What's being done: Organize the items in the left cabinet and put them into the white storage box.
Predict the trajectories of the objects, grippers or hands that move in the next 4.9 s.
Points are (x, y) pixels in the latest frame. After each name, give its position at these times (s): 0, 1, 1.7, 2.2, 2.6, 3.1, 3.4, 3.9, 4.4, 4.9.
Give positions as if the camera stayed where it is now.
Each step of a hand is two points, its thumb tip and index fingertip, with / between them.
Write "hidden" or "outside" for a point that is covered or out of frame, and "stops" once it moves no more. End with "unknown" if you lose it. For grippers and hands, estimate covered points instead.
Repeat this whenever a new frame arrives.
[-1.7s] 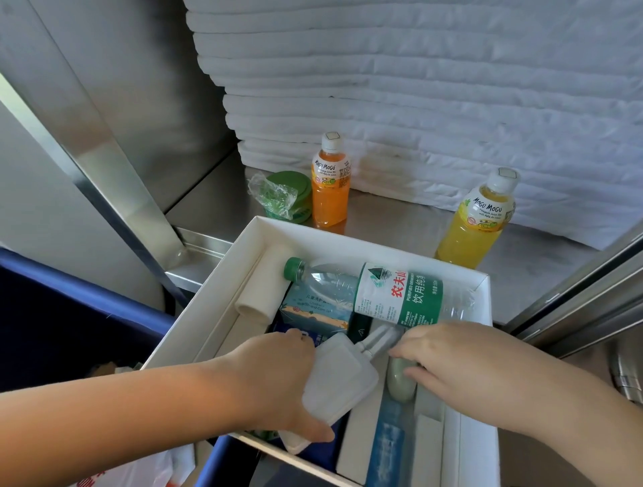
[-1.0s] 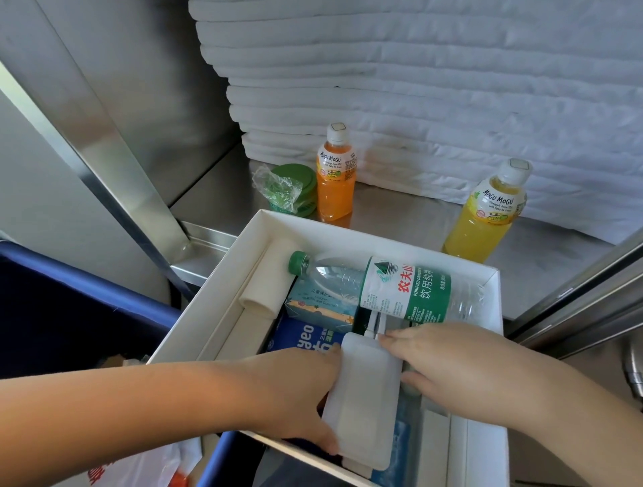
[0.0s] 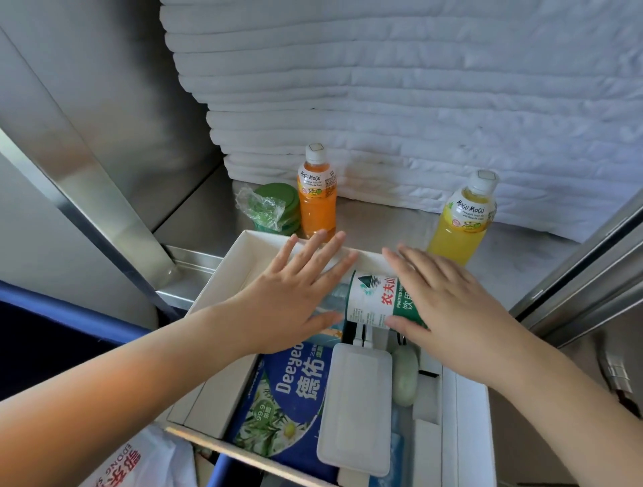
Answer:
yellow Mogu Mogu bottle: (463, 223) (444, 225) (407, 195) (405, 226) (373, 342) (373, 400) (377, 411) (376, 363) (373, 353) (357, 361)
left hand: (344, 311)/(354, 246) (350, 310)/(358, 246) (379, 252)/(370, 167) (402, 267)/(395, 210) (377, 375)/(374, 316) (378, 422)/(373, 365) (388, 426)/(375, 385) (382, 392)/(360, 340) (354, 316)/(341, 232) (322, 374)/(321, 340)
right hand: (383, 315)/(383, 243) (460, 234)/(468, 169) (423, 216)/(414, 124) (397, 235)/(426, 140) (369, 335)/(365, 232) (373, 388)/(362, 298) (382, 392)/(362, 291) (375, 354)/(372, 257) (366, 384)/(375, 255) (367, 409)/(350, 324)

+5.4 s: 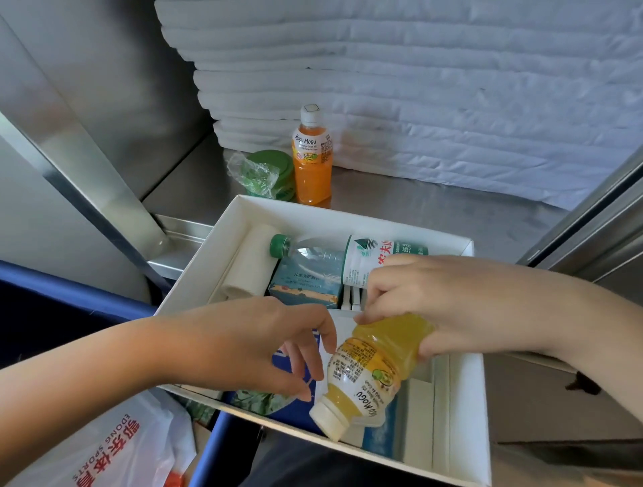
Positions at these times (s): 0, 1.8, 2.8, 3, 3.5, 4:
yellow Mogu Mogu bottle: (374, 367) (413, 387) (411, 383) (409, 362) stops
right hand: (405, 360)/(346, 318) (423, 336)/(362, 348) (422, 349)/(369, 334) (411, 338)/(370, 323) (391, 252)/(377, 198) (390, 251)/(377, 197)

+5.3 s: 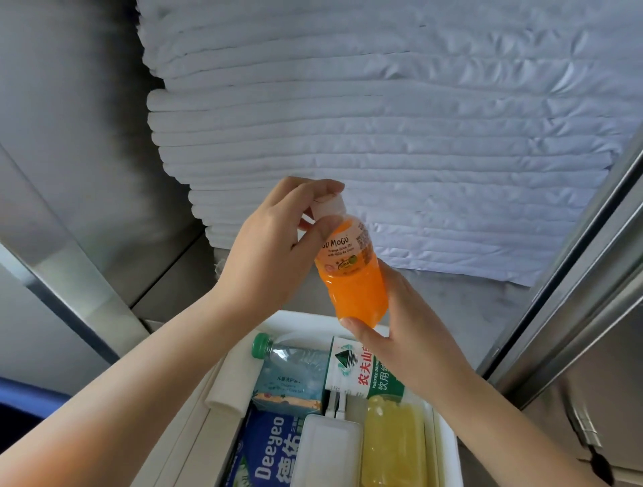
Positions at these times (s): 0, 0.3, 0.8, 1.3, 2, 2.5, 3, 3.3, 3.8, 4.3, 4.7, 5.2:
orange Mogu Mogu bottle: (349, 266) (350, 287) (334, 357) (319, 422) (322, 484) (326, 485) (329, 484) (333, 481) (329, 480) (329, 486) (330, 486) (319, 483)
left hand: (332, 211)/(341, 181) (333, 249)/(334, 224) (304, 415)/(299, 347) outside/(293, 483) outside/(323, 483) outside/(326, 461) outside/(320, 426) (307, 464)/(316, 420) outside/(322, 422) outside/(355, 435) outside/(354, 433) outside/(342, 419)
right hand: (337, 321)/(355, 255) (352, 341)/(356, 276) (366, 377)/(334, 312) (356, 394)/(304, 360) (347, 416)/(297, 419) (343, 420)/(296, 406) (345, 476)/(292, 410) (341, 468)/(305, 411) (360, 413)/(321, 363) (378, 442)/(338, 376) (375, 454)/(334, 351) (373, 451)/(329, 374)

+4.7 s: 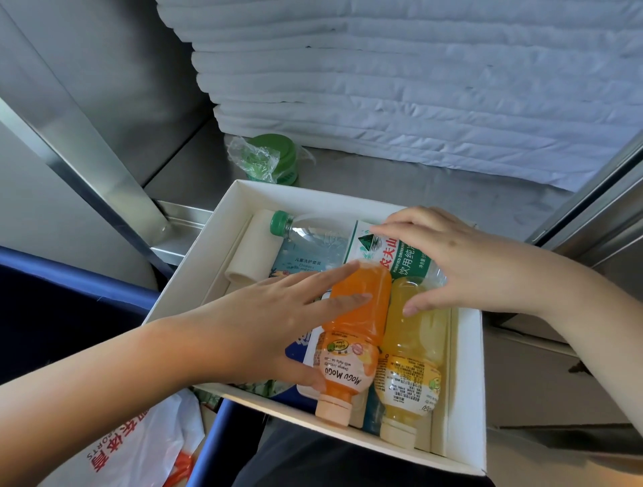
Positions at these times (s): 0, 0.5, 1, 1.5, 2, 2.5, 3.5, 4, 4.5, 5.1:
green jar in plastic wrap: (271, 159) (271, 159) (271, 159) (271, 159) (271, 159) (271, 159) (277, 134) (290, 150) (289, 168) (298, 165)
left hand: (334, 393)/(380, 297) (325, 392)/(368, 285) (343, 395)/(383, 300) (336, 393)/(376, 316) (285, 210)/(297, 180) (288, 168)/(274, 125) (295, 147)/(277, 96) (300, 175)/(315, 104) (313, 148)/(320, 135) (318, 151)/(311, 145)
right hand: (397, 319)/(361, 226) (396, 315)/(357, 245) (386, 319)/(344, 258) (375, 311)/(335, 275) (377, 319)/(337, 278) (374, 316)/(335, 270) (374, 315)/(336, 268) (373, 319)/(336, 271) stops

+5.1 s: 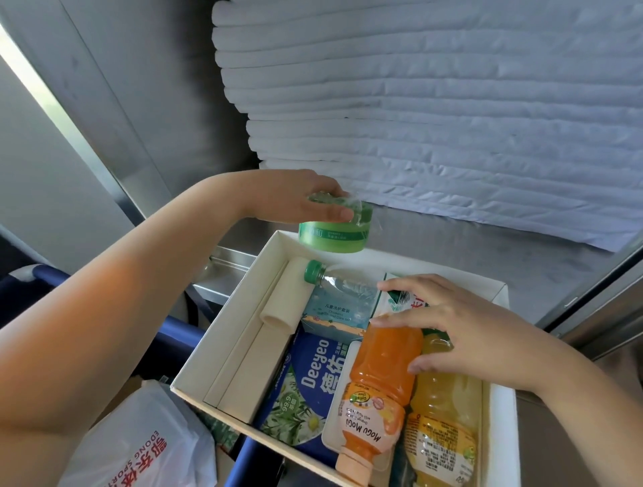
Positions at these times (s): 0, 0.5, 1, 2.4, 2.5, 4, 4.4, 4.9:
orange Mogu Mogu bottle: (380, 392) (380, 391) (379, 392) (379, 395) (379, 395) (368, 389) (363, 380) (363, 380)
green jar in plastic wrap: (335, 224) (331, 232) (329, 237) (306, 397) (305, 399) (292, 395) stops
white storage box: (357, 357) (357, 357) (357, 357) (357, 357) (357, 357) (357, 357) (357, 357) (353, 370)
left hand: (353, 212)/(345, 203) (354, 239)/(341, 188) (368, 230)/(335, 193) (308, 445)/(339, 354) (311, 446)/(340, 361) (327, 271)/(334, 224) (327, 262)/(332, 225) (329, 263)/(329, 228)
right hand: (401, 377)/(365, 327) (402, 377)/(365, 327) (408, 376)/(367, 328) (406, 379)/(365, 332) (405, 377)/(364, 331) (382, 373)/(359, 311) (377, 450)/(367, 347) outside/(380, 471)

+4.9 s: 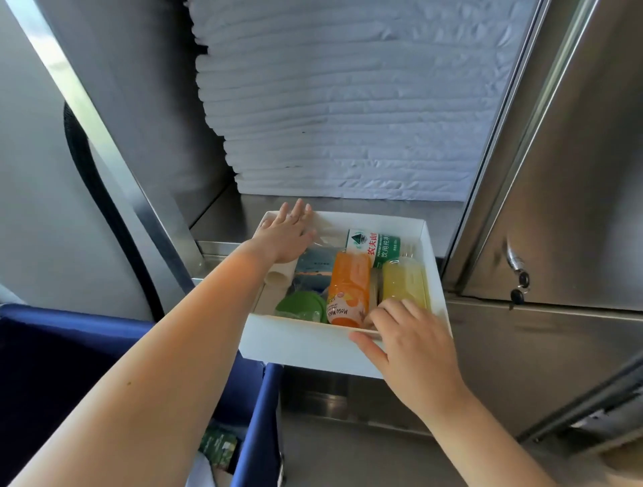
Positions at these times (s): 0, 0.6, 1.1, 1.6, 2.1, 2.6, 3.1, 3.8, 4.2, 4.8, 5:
yellow Mogu Mogu bottle: (405, 288) (405, 288) (395, 297) (391, 292) (419, 312) outside hidden hidden hidden hidden outside
orange Mogu Mogu bottle: (349, 289) (349, 289) (346, 291) (346, 287) (360, 304) outside hidden hidden hidden hidden outside
green jar in plastic wrap: (301, 309) (301, 309) (300, 305) (301, 301) (360, 359) outside hidden hidden hidden hidden hidden
white storage box: (340, 291) (340, 291) (337, 290) (336, 288) (345, 313) (577, 472) hidden hidden hidden outside outside
left hand: (309, 230)/(304, 208) (317, 325)/(295, 330) (321, 317)/(296, 319) (305, 296)/(295, 320) (295, 309)/(297, 348) unknown
right hand: (345, 334)/(368, 328) (343, 327)/(384, 336) (369, 318)/(382, 327) (407, 306)/(396, 333) (449, 322)/(431, 365) unknown

